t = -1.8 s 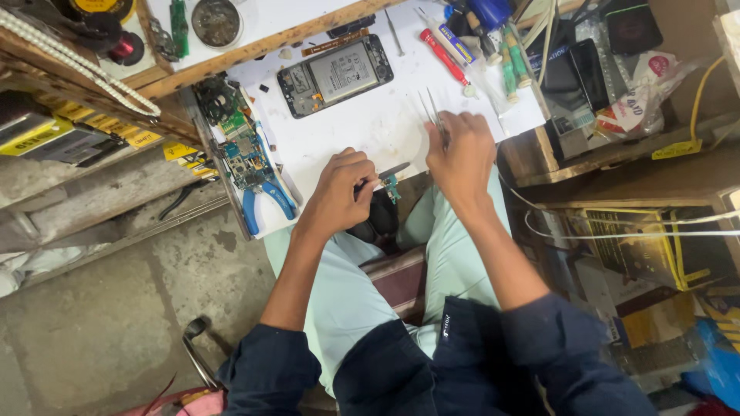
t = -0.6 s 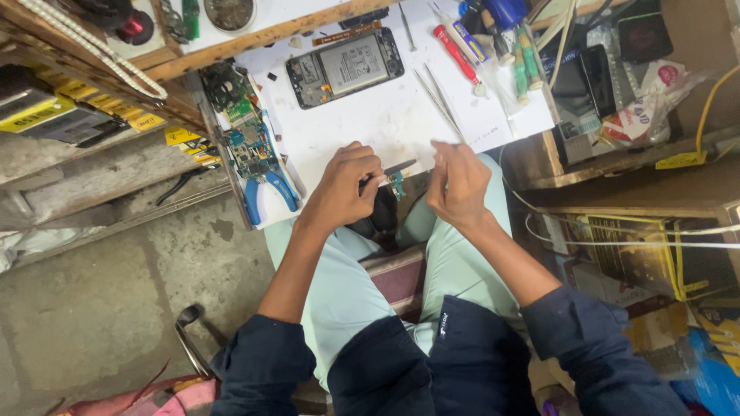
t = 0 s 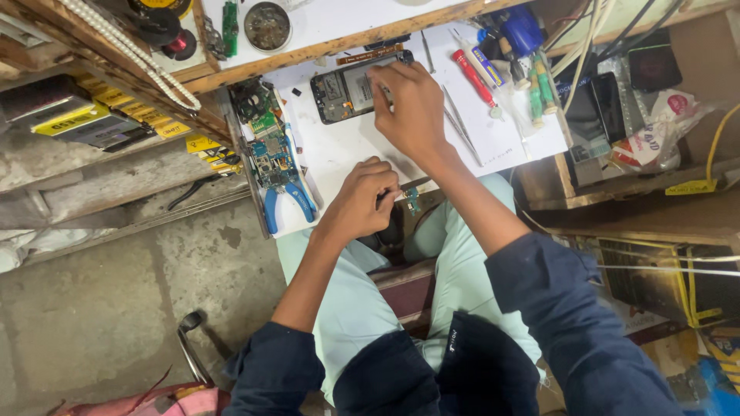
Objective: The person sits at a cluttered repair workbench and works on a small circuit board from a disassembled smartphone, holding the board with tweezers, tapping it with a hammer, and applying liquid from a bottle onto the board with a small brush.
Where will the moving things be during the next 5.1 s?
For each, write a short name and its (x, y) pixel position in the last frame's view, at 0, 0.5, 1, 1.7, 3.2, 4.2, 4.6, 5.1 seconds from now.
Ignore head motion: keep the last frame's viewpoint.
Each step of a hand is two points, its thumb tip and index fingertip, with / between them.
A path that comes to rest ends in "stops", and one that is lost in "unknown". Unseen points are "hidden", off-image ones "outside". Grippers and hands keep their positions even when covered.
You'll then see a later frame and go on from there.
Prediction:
thin silver screwdriver: (427, 52) (421, 46) (415, 41) (432, 180) (430, 192) (437, 202) stops
left hand: (391, 196)/(389, 195) (378, 192)/(374, 191) (379, 192)/(377, 190) (381, 195)/(381, 191) (395, 196)/(393, 194) stops
right hand: (381, 90)/(373, 73) (389, 55)/(389, 41) (418, 62)/(428, 49) (438, 195)/(438, 191) (451, 195)/(438, 188) (451, 200)/(443, 194) (445, 203)/(441, 197) (448, 199)/(450, 201)

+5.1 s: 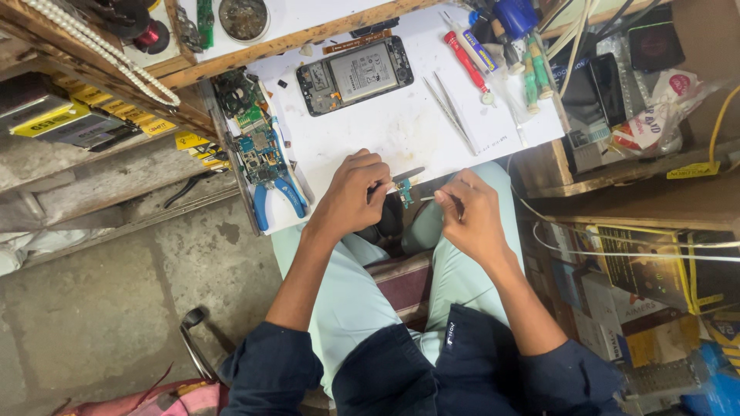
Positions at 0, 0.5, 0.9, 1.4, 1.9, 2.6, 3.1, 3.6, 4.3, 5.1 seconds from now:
small green circuit board: (405, 191) (406, 190) (404, 190) (394, 189) (391, 183) (406, 177) (402, 175) (414, 171) (408, 170) (404, 175)
thin silver screwdriver: (431, 198) (436, 196) (437, 194) (355, 43) (350, 20) outside (344, 1) stops
left hand: (384, 189)/(380, 189) (385, 190)/(382, 189) (383, 189)/(381, 186) (370, 190)/(371, 186) (368, 180)/(370, 179) (380, 178)/(384, 175) (381, 174)/(378, 171) (395, 171)/(392, 167) (388, 168)/(385, 167) (384, 175)/(381, 173)
right hand: (439, 194)/(442, 196) (445, 197)/(441, 192) (443, 194)/(442, 188) (360, 52)/(363, 42) (344, 1)/outside outside unknown

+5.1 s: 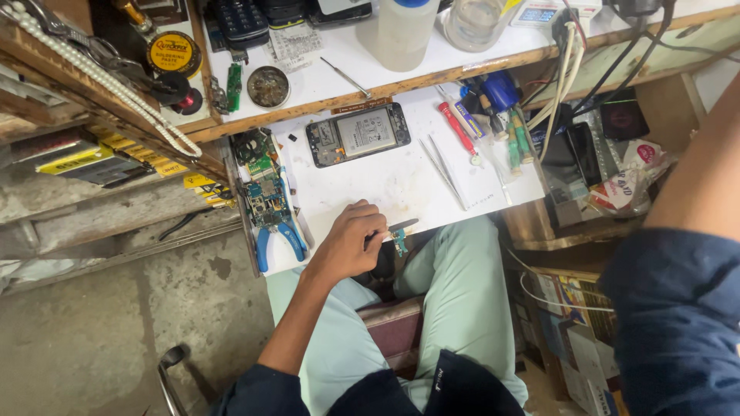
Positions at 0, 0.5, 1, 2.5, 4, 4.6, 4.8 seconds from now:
small green circuit board: (399, 239) (399, 237) (401, 241) (397, 252) (395, 265) stops
yellow and black hot air gun: hidden hidden hidden (680, 115) (428, 267) (408, 261) (390, 264)
left hand: (379, 239)/(377, 237) (379, 236)/(377, 234) (382, 239)/(379, 237) (378, 250)/(376, 249) (377, 261)/(374, 261) stops
right hand: (642, 5)/(639, 10) outside/(643, 5) outside/(631, 6) (654, 128)/(679, 101) (411, 284)/(413, 266) (394, 269)/(401, 250) (378, 273)/(388, 263)

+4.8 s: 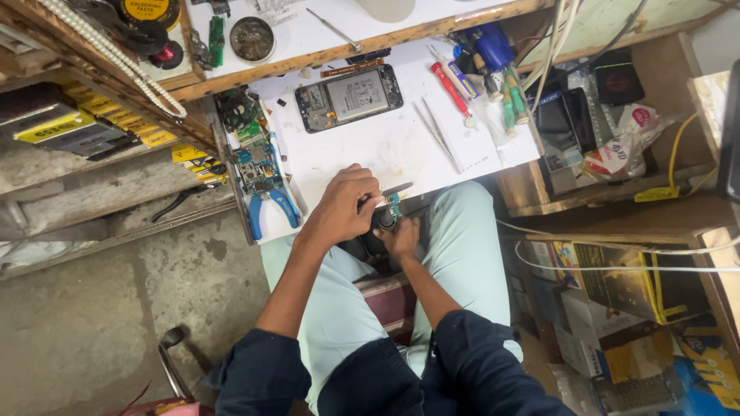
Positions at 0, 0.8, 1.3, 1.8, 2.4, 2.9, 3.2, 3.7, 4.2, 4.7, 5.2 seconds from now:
right hand: (374, 229)/(385, 219) (369, 214)/(376, 206) (373, 211)/(383, 206) stops

